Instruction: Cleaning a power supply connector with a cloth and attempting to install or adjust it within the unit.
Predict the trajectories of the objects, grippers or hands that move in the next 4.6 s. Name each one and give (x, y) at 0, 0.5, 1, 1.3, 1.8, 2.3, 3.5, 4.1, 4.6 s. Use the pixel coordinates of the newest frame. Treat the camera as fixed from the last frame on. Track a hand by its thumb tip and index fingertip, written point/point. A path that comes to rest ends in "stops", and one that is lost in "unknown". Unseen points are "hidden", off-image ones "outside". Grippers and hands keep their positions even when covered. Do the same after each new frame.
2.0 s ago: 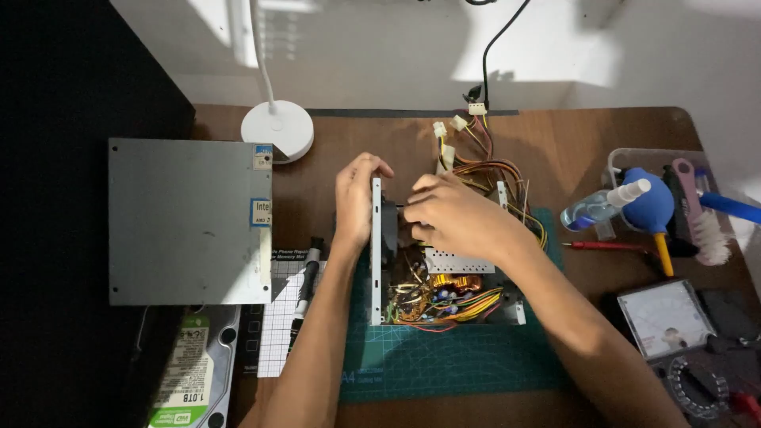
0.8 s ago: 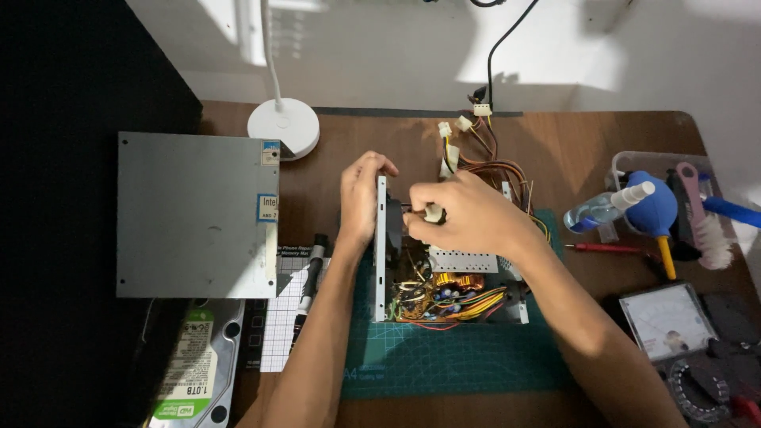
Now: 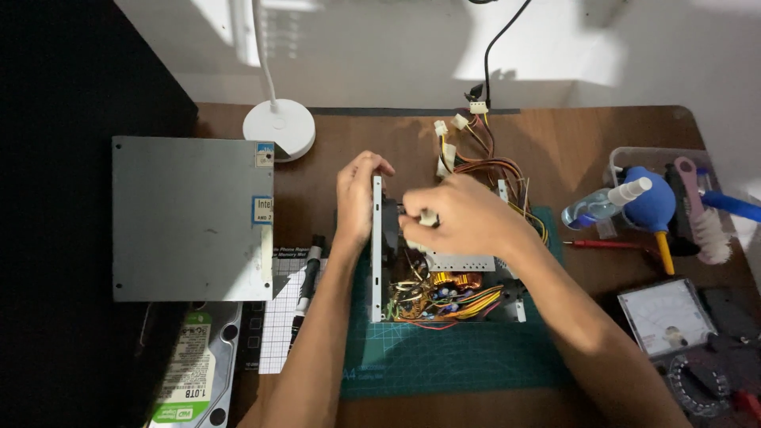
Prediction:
crumpled off-white cleaning cloth: (424, 225) (418, 226) (424, 224) (424, 223) (425, 220) (419, 208) (430, 206) (432, 203) (439, 187)
right hand: (394, 222)/(423, 237) (413, 212)/(419, 222) (432, 240)/(430, 220) (428, 233)/(429, 218) (433, 234)/(426, 215) (422, 211)/(411, 208) (429, 208)/(410, 208) (431, 209)/(402, 193) (418, 185)/(411, 177)

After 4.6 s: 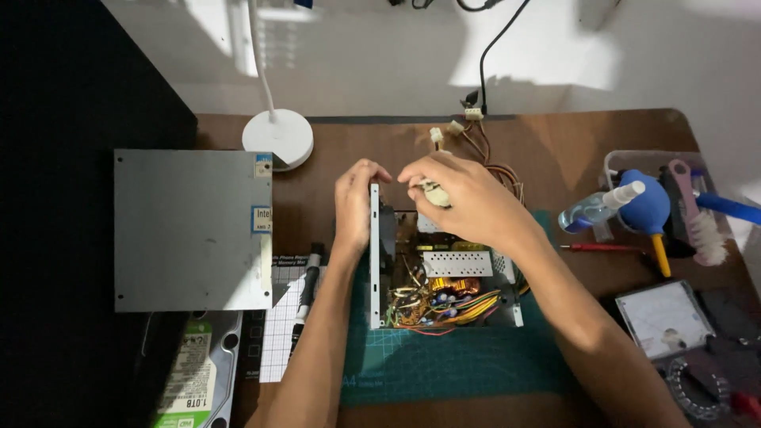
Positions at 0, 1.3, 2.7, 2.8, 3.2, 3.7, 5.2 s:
crumpled off-white cleaning cloth: (434, 193) (394, 215) (386, 214) (385, 213) (388, 200) (384, 207) (390, 196)
right hand: (414, 191)/(407, 184) (416, 203)/(387, 213) (404, 211)/(393, 220) (402, 224)/(393, 225) (395, 210)/(394, 172) (388, 224)/(384, 219) (399, 210)/(380, 210)

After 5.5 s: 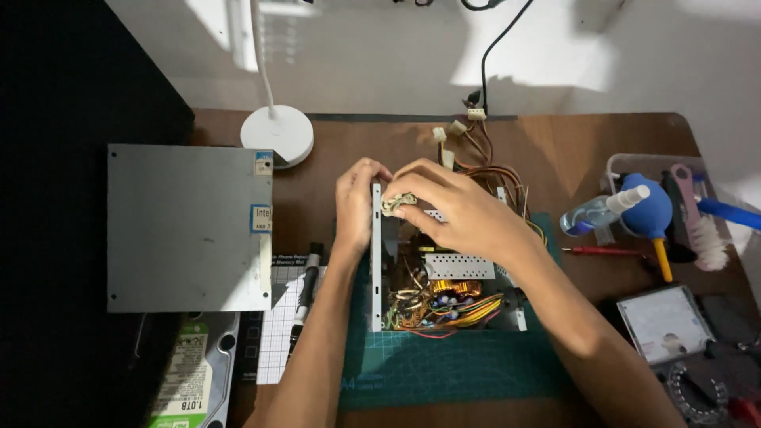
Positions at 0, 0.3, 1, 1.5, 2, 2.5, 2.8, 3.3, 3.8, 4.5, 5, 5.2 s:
right hand: (399, 208)/(386, 200) (394, 216)/(386, 212) (396, 213)/(384, 191) (394, 216)/(386, 220) (400, 208)/(392, 211) (399, 213)/(389, 213) (394, 218)/(385, 215) (388, 223)/(382, 212) (396, 208)/(385, 211) (399, 211)/(387, 196) (393, 220)/(397, 219) (393, 212)/(392, 216)

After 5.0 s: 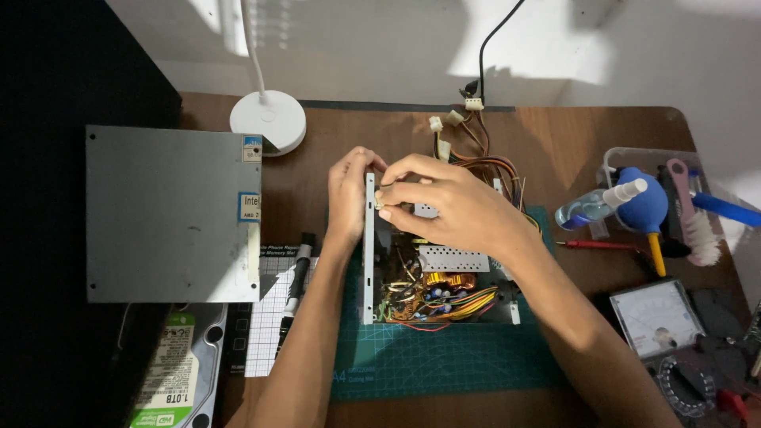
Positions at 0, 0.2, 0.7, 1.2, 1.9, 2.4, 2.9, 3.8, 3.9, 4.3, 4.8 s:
right hand: (387, 210)/(390, 209) (387, 202)/(386, 207) (390, 198)/(383, 200) (400, 206)/(388, 211) (396, 202)/(381, 210) (390, 202)/(382, 200) (395, 207)/(379, 196) (388, 200)/(373, 184) (390, 201)/(375, 183) (380, 221)/(383, 188) (402, 196)/(385, 196)

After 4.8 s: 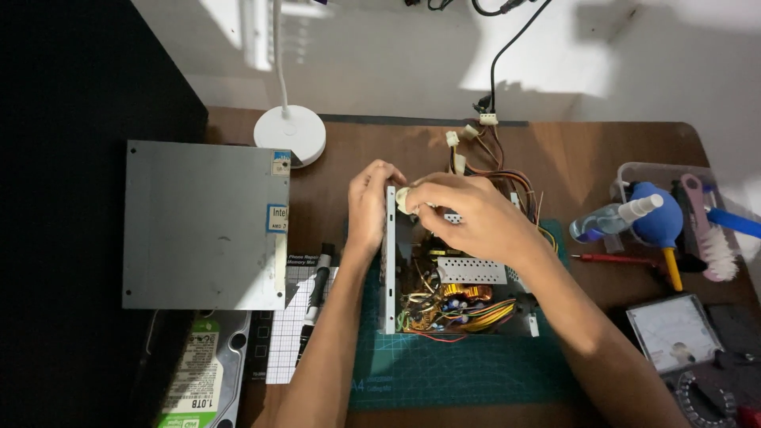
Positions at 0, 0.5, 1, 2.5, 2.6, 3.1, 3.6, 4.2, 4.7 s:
right hand: (422, 209)/(406, 209) (418, 214)/(406, 201) (414, 213)/(414, 212) (423, 214)/(402, 210) (423, 211)/(402, 209) (420, 209)/(401, 205) (417, 207)/(400, 206) (411, 218)/(414, 225) (411, 228)/(418, 227)

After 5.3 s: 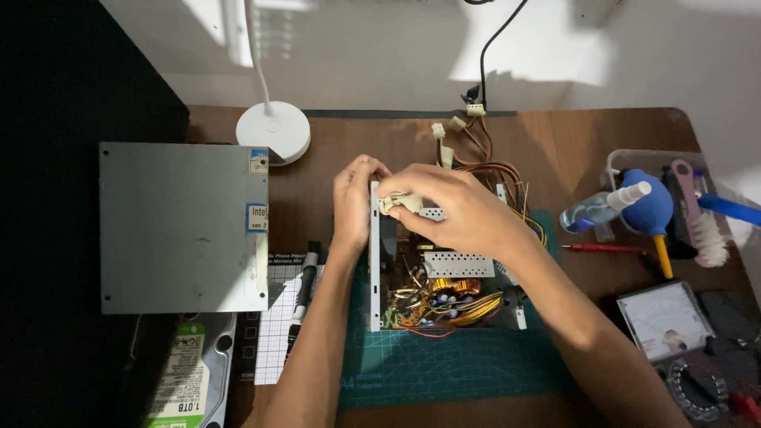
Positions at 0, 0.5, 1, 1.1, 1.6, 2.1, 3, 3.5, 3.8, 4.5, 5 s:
right hand: (396, 213)/(376, 199) (397, 210)/(386, 209) (398, 204)/(389, 208) (396, 202)/(387, 204) (390, 211)/(384, 209) (400, 205)/(386, 206) (402, 204)/(395, 208) (411, 217)/(395, 222) (407, 206)/(389, 199) (402, 206)/(389, 210) (405, 213)/(391, 221)

